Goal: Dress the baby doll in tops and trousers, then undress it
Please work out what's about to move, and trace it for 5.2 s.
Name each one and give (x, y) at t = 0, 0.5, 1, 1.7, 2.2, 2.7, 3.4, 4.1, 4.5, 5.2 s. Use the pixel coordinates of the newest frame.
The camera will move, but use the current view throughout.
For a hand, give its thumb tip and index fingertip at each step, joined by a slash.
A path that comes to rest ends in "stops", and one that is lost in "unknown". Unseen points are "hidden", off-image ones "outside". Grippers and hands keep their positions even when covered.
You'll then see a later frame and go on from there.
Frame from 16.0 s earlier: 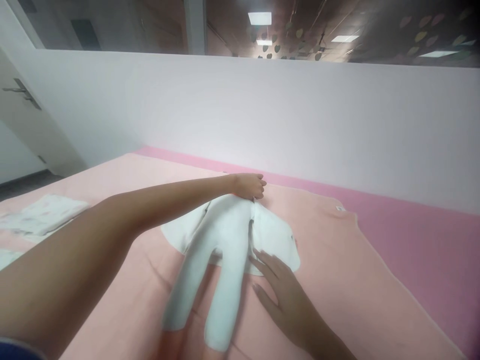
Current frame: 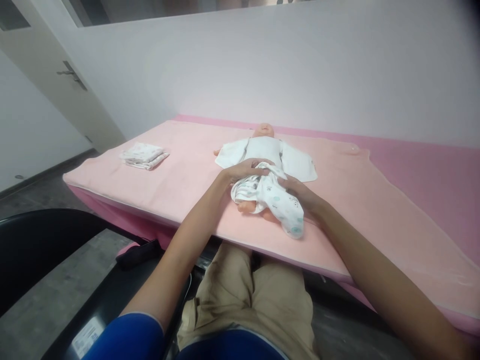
patterned baby trousers: (271, 195) (270, 198) (269, 197) (268, 197) (267, 196) (262, 192) (263, 195) (267, 194) stops
left hand: (272, 174)/(275, 169) (273, 177)/(275, 177) (269, 176)/(275, 174) (271, 169)/(274, 174) (269, 181)/(271, 178) (272, 174)/(277, 172) (271, 165)/(274, 172) (272, 178)/(274, 178) stops
right hand: (275, 179)/(264, 175) (276, 177)/(265, 175) (272, 180)/(264, 176) (276, 176)/(265, 178) (282, 171)/(265, 171) (282, 169)/(265, 164) (268, 193)/(260, 183) (277, 181)/(265, 176) (276, 182)/(264, 177) (277, 190)/(264, 179)

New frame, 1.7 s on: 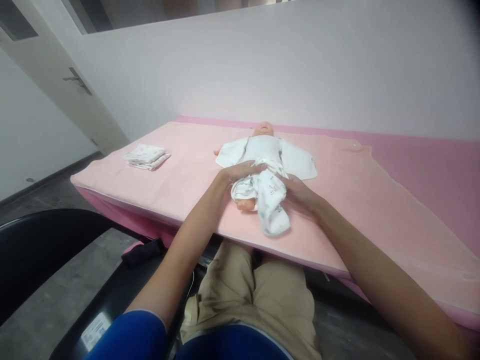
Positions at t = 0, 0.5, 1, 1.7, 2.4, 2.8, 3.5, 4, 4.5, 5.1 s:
left hand: (269, 167)/(272, 172) (267, 178)/(270, 176) (270, 172)/(275, 170) (269, 163)/(273, 170) (270, 175)/(273, 176) (272, 171)/(273, 175) (272, 176)/(274, 177) (272, 170)/(278, 170) (264, 183)/(271, 180) (269, 177)/(273, 176)
right hand: (274, 173)/(263, 176) (279, 169)/(263, 169) (279, 167)/(263, 162) (266, 190)/(259, 181) (274, 178)/(264, 174) (274, 179)/(263, 175) (274, 187)/(263, 177) (272, 182)/(263, 183) (285, 176)/(278, 190) (274, 185)/(262, 174)

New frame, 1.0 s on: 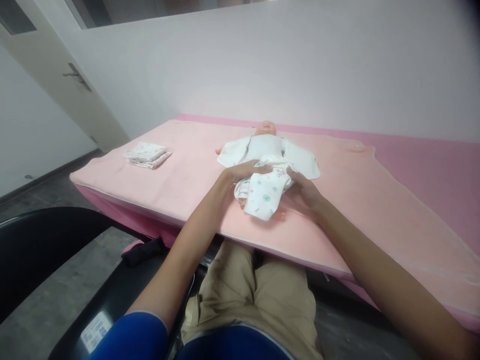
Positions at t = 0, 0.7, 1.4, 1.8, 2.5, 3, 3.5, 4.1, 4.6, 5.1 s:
patterned baby trousers: (264, 190) (264, 193) (269, 192) (270, 190) (267, 190) (265, 189) (266, 186) (266, 187) (265, 185) (274, 204)
left hand: (274, 171)/(279, 170) (273, 163)/(276, 170) (274, 175)/(276, 176) (276, 171)/(277, 175) (276, 176)/(277, 177) (276, 170)/(281, 170) (268, 183)/(275, 180) (273, 177)/(276, 176) (271, 177)/(273, 175) (269, 199)/(268, 193)
right hand: (284, 166)/(267, 161) (270, 190)/(262, 181) (278, 178)/(267, 174) (278, 179)/(266, 174) (279, 187)/(266, 177) (276, 182)/(266, 183) (290, 176)/(282, 190) (278, 185)/(266, 173) (271, 179)/(271, 177) (277, 214)/(284, 218)

